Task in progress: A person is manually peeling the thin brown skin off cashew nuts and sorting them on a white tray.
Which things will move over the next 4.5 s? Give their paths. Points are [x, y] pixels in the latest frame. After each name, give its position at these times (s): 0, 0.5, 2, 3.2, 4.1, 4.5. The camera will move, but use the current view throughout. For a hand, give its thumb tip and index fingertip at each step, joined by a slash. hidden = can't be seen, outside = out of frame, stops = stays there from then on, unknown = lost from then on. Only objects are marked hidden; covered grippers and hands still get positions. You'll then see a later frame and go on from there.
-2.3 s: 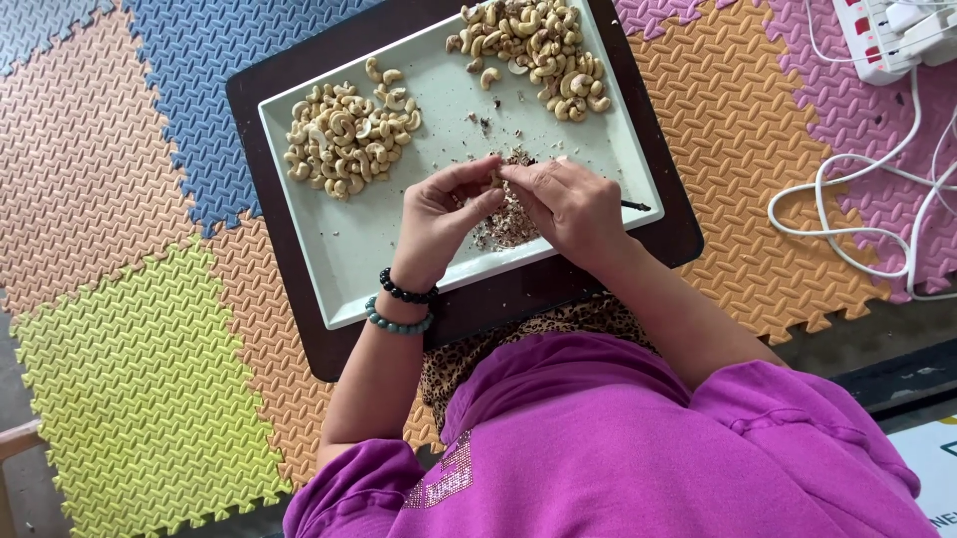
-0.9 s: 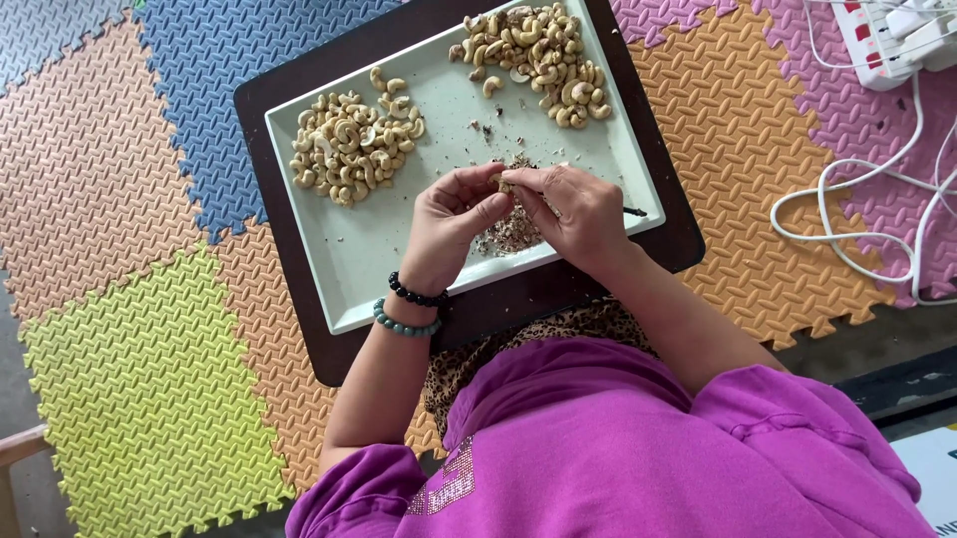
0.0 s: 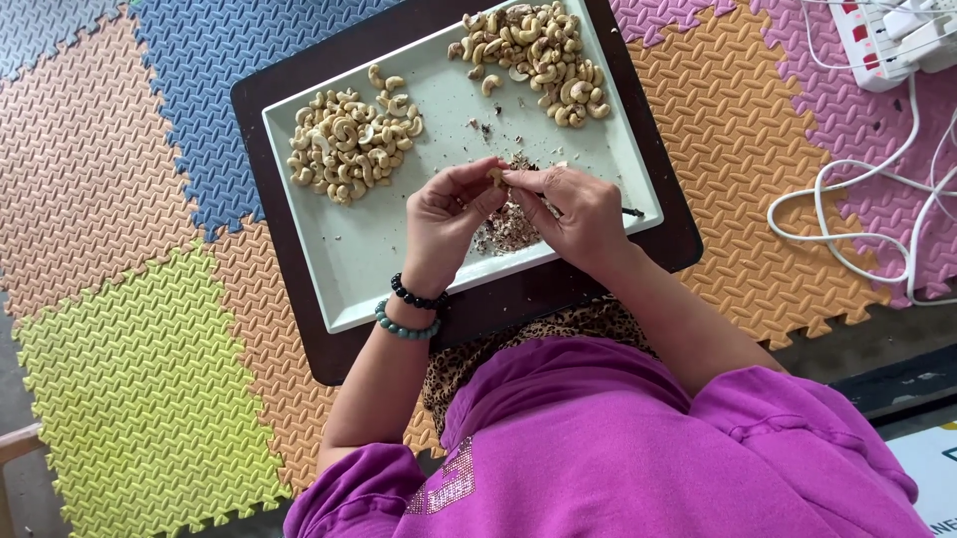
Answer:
cashew nut: [490, 84] [490, 84] [490, 84] [490, 84] [497, 148] [499, 175]
left hand: [502, 192]/[493, 161] [503, 195]/[495, 161] [499, 193]/[490, 161] [492, 184]/[498, 175] [493, 86]/[490, 85] [494, 185]/[490, 160]

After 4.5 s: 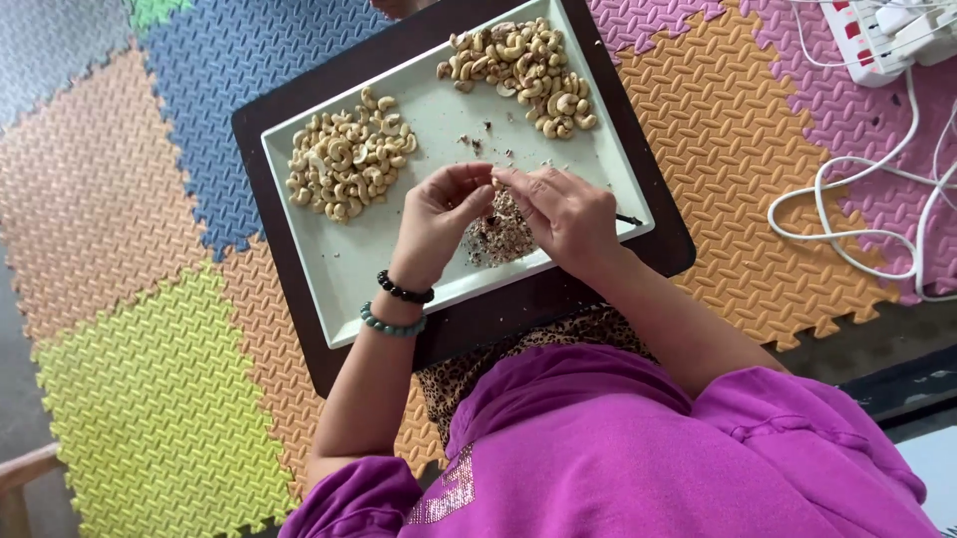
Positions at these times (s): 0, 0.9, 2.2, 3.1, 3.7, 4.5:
left hand: [492, 193]/[488, 169] [499, 201]/[492, 171] [500, 199]/[489, 188] [506, 211]/[499, 180] [500, 204]/[495, 173] [499, 202]/[503, 178]

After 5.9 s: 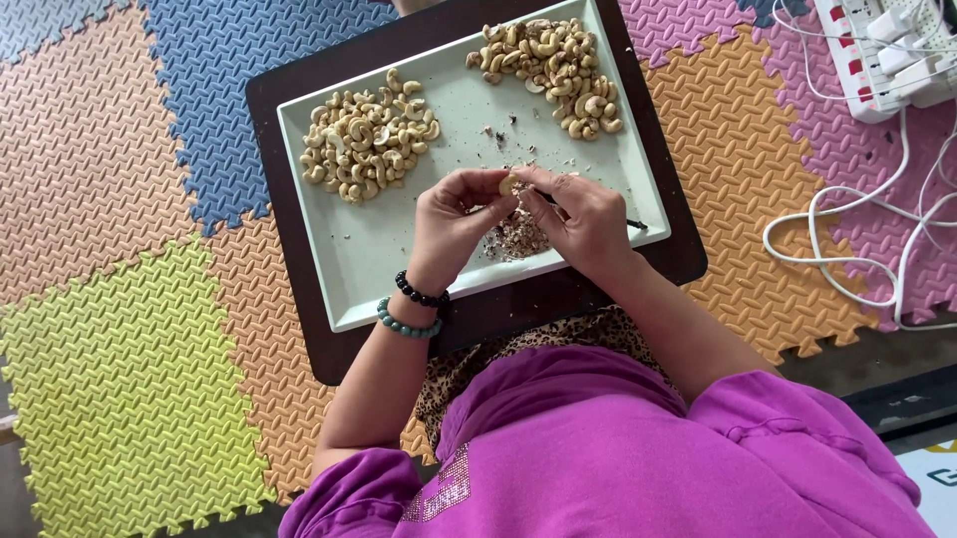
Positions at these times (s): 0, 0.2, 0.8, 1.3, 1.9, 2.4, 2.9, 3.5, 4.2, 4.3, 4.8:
cashew nut: hidden hidden hidden hidden [489, 76] [489, 76] [489, 76] [488, 75] [503, 178] stops
left hand: [521, 201]/[506, 173] [522, 206]/[508, 179] [505, 189]/[502, 161] [507, 189]/[508, 173] [523, 203]/[505, 186] [513, 197]/[501, 180] [435, 112]/[436, 93] [486, 89]/[484, 68] [504, 193]/[498, 165] stops
right hand: [526, 195]/[519, 174] [524, 195]/[516, 180] [528, 189]/[522, 174] [521, 190]/[518, 166] [530, 185]/[520, 174] [521, 193]/[515, 185] [519, 197]/[510, 182] [527, 185]/[518, 169] [508, 188]/[502, 172] stops

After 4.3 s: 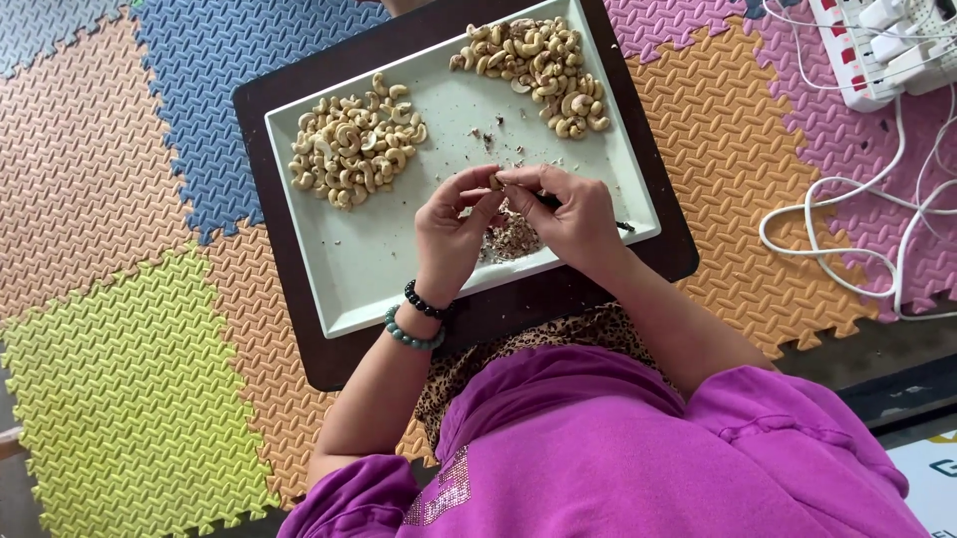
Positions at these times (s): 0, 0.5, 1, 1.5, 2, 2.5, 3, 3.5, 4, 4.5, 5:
right hand: [503, 186]/[497, 175] [505, 182]/[496, 178] [507, 187]/[500, 174] [505, 189]/[496, 174] [509, 186]/[503, 177] [505, 193]/[500, 180] [507, 187]/[502, 174] [514, 188]/[509, 175] [511, 190]/[507, 180] [518, 192]/[512, 182] [520, 196]/[510, 182]

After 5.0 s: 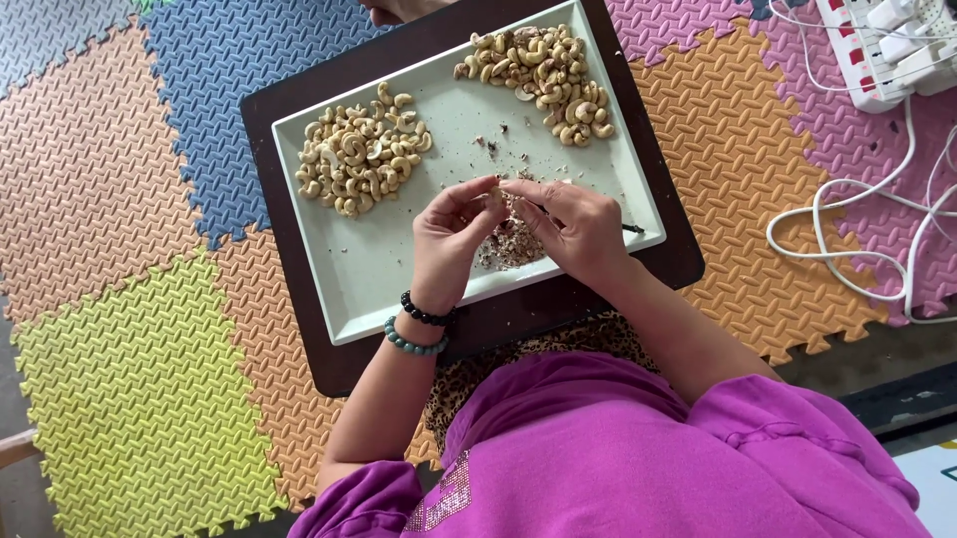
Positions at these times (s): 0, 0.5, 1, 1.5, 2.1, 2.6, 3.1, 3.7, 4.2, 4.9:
cashew nut: hidden hidden hidden hidden [472, 62] [472, 62] [466, 80] [488, 183] [497, 193] [497, 187]
left hand: [501, 208]/[489, 180] [514, 213]/[498, 183] [517, 213]/[494, 174] [511, 213]/[496, 188] [512, 215]/[490, 178] [384, 142]/[380, 112] [449, 87]/[457, 87] [480, 190]/[482, 169] [499, 209]/[493, 180] [495, 198]/[495, 180]

